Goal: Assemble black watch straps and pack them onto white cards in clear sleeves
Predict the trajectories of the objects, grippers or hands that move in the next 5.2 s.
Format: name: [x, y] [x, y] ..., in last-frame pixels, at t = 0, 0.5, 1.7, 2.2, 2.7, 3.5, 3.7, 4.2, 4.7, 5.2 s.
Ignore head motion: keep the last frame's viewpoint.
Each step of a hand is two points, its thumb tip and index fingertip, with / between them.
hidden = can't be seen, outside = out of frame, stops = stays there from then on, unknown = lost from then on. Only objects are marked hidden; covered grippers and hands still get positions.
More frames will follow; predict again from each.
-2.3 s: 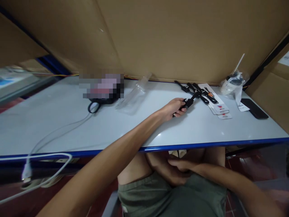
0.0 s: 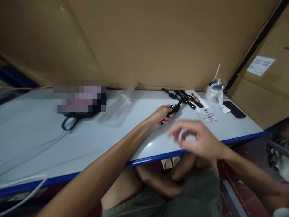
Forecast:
black watch with strap: [176, 108] [173, 108] [173, 109] [173, 109] [173, 110] [173, 108] [173, 103] [170, 97] stops
left hand: [175, 112]/[173, 109] [172, 111]/[172, 107] [173, 112]/[172, 108] [172, 112]/[172, 109] [172, 112]/[172, 108] [173, 112]/[173, 109] [173, 107]/[171, 105] [173, 100]/[169, 101] stops
right hand: [178, 140]/[169, 141] [172, 104]/[171, 104] [173, 101]/[176, 107] [171, 101]/[175, 108] [169, 102]/[173, 109] [171, 100]/[172, 106] [175, 94]/[174, 99] [171, 102]/[174, 104] stops

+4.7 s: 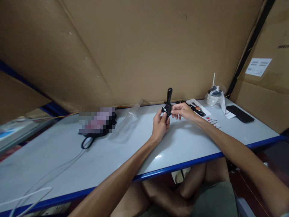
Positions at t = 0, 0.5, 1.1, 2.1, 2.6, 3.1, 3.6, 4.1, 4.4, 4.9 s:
left hand: [170, 111]/[167, 113] [171, 111]/[168, 112] [170, 111]/[167, 112] [173, 113]/[172, 112] [170, 112]/[170, 111] [167, 119]/[170, 109] [165, 118]/[168, 108] [166, 119]/[169, 109] [166, 116]/[166, 111] [164, 116]/[166, 111]
right hand: [171, 113]/[173, 115] [170, 113]/[174, 115] [170, 112]/[173, 114] [167, 107]/[174, 113] [173, 99]/[177, 108] [168, 108]/[170, 115] [168, 113]/[168, 111] [168, 112]/[169, 115] [168, 111]/[169, 115] [170, 111]/[170, 117]

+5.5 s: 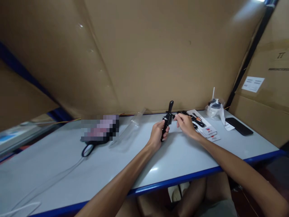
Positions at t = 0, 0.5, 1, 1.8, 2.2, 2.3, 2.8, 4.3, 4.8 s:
black watch with strap: [168, 119] [172, 121] [174, 123] [168, 120] [162, 117] [154, 119] [151, 123] [164, 122] [166, 122]
left hand: [168, 120]/[166, 126] [175, 124]/[172, 127] [177, 125]/[174, 128] [171, 121]/[168, 126] [163, 120]/[161, 125] [155, 121]/[156, 125] [152, 126]/[149, 130] [163, 124]/[163, 125] [164, 125]/[165, 126]
right hand: [175, 115]/[175, 122] [172, 115]/[175, 123] [171, 118]/[175, 125] [172, 117]/[173, 124] [178, 114]/[177, 119] [182, 111]/[181, 115] [200, 101]/[203, 110] outside unknown

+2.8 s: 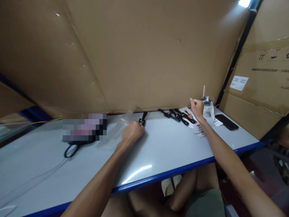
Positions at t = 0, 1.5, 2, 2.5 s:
black watch with strap: [142, 121] [156, 119] [158, 119] [151, 120]
left hand: [143, 124]/[140, 128] [154, 121]/[154, 123] [156, 122]/[156, 124] [151, 122]/[152, 122]
right hand: [191, 98]/[194, 107] [171, 216]/[170, 215] unknown

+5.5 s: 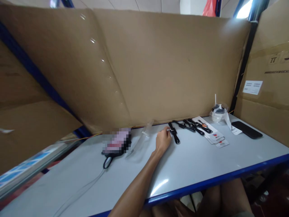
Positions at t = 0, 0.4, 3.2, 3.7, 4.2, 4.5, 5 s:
black watch with strap: [198, 125] [198, 125] [198, 125] [198, 125] [198, 122] [189, 113] [168, 128]
clear plastic blister sleeve: [140, 143] [139, 141] [165, 132] [158, 132] [165, 133] [163, 128] [164, 132]
left hand: [168, 132]/[171, 129] [144, 124]/[145, 125] [157, 123]/[167, 124] [149, 125]/[161, 125] [155, 123]/[167, 122] [153, 122]/[167, 121] [157, 125]/[167, 124]

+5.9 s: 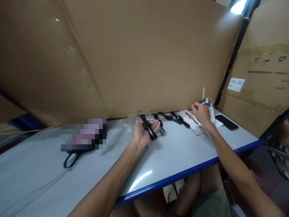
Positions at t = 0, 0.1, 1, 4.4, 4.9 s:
white printed watch card: [192, 121] [192, 121] [183, 164] [156, 125] [154, 126]
left hand: [138, 121]/[149, 117] [137, 121]/[149, 117] [135, 120]/[145, 117] [144, 116]/[157, 115] [144, 117]/[158, 116]
right hand: [191, 107]/[191, 110] [195, 117]/[197, 116] [204, 185]/[198, 160] unknown

